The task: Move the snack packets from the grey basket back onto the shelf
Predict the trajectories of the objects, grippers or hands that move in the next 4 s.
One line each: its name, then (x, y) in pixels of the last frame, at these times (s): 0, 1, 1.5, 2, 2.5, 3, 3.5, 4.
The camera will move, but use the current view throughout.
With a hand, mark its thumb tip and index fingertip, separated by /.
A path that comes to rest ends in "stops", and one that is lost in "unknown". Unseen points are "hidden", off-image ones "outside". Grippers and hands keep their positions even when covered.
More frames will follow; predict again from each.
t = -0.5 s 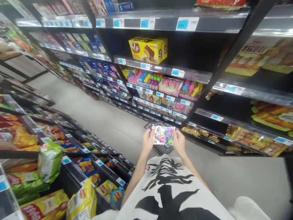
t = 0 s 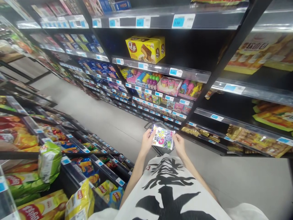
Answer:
purple grape candy packet: (163, 138) (159, 139) (159, 135) (159, 135) (153, 138) (153, 136) stops
left hand: (155, 131)/(155, 134) (155, 126)/(154, 130) (153, 128)/(152, 128) (151, 127)/(151, 127) (149, 129)/(148, 129) (149, 128)/(149, 127) stops
right hand: (172, 134)/(173, 141) (163, 147)/(165, 148) (162, 145)/(164, 142) (166, 141)/(165, 142) (162, 148)/(159, 149) (160, 148)/(157, 149) (163, 146)/(159, 147) (164, 143)/(162, 145)

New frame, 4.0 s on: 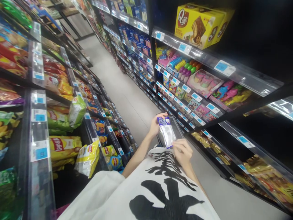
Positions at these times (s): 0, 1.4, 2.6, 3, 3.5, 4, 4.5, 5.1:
purple grape candy packet: (167, 131) (165, 133) hidden hidden (180, 105) (177, 103) (172, 102) hidden
left hand: (166, 120)/(164, 119) (165, 131)/(167, 131) (155, 137)/(156, 139) (154, 138)/(155, 140) (154, 138)/(155, 141) (154, 138)/(155, 141) (154, 141)/(154, 139) (156, 139)/(155, 140)
right hand: (174, 144)/(172, 145) (163, 138)/(163, 138) unknown

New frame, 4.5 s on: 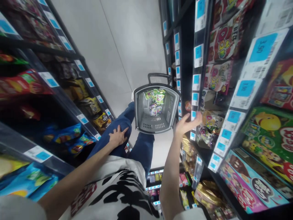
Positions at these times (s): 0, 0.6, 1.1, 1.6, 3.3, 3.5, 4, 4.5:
green candy packet: (156, 95) (156, 95) (156, 95) (157, 96) (159, 196) (158, 202) outside outside
left hand: (126, 136)/(127, 128) (131, 131)/(129, 128) (132, 131)/(128, 126) (133, 124)/(130, 120) outside outside outside outside
right hand: (189, 114)/(196, 109) (159, 121)/(158, 119) (164, 120)/(166, 116) (154, 101)/(153, 97) outside outside outside outside

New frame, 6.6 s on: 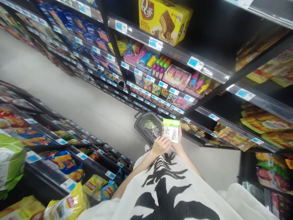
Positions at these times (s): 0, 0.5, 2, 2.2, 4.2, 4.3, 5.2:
green candy packet: (171, 130) (172, 130) (174, 115) (174, 114) hidden (173, 112) hidden
left hand: (170, 142)/(168, 144) (168, 141)/(170, 141) (153, 150)/(154, 149) (151, 157)/(152, 157) (155, 156)/(156, 158) (155, 156)/(155, 158) (152, 148)/(145, 151)

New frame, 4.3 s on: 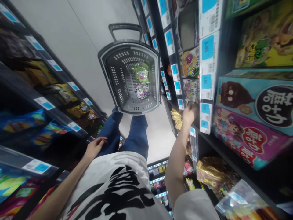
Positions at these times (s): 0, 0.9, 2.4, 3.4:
purple grape candy packet: (142, 91) (142, 91) (145, 134) hidden
left hand: (104, 141)/(106, 139) (110, 124)/(99, 118) unknown
right hand: (191, 105)/(193, 103) (142, 99)/(140, 94) (164, 174)/(149, 154) unknown

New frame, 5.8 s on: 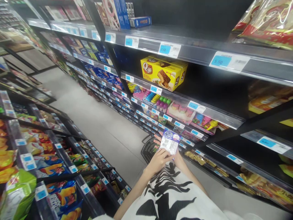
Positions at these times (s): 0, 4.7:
purple grape candy packet: (169, 144) (168, 125)
left hand: (168, 157)/(177, 155) (152, 189)/(149, 182)

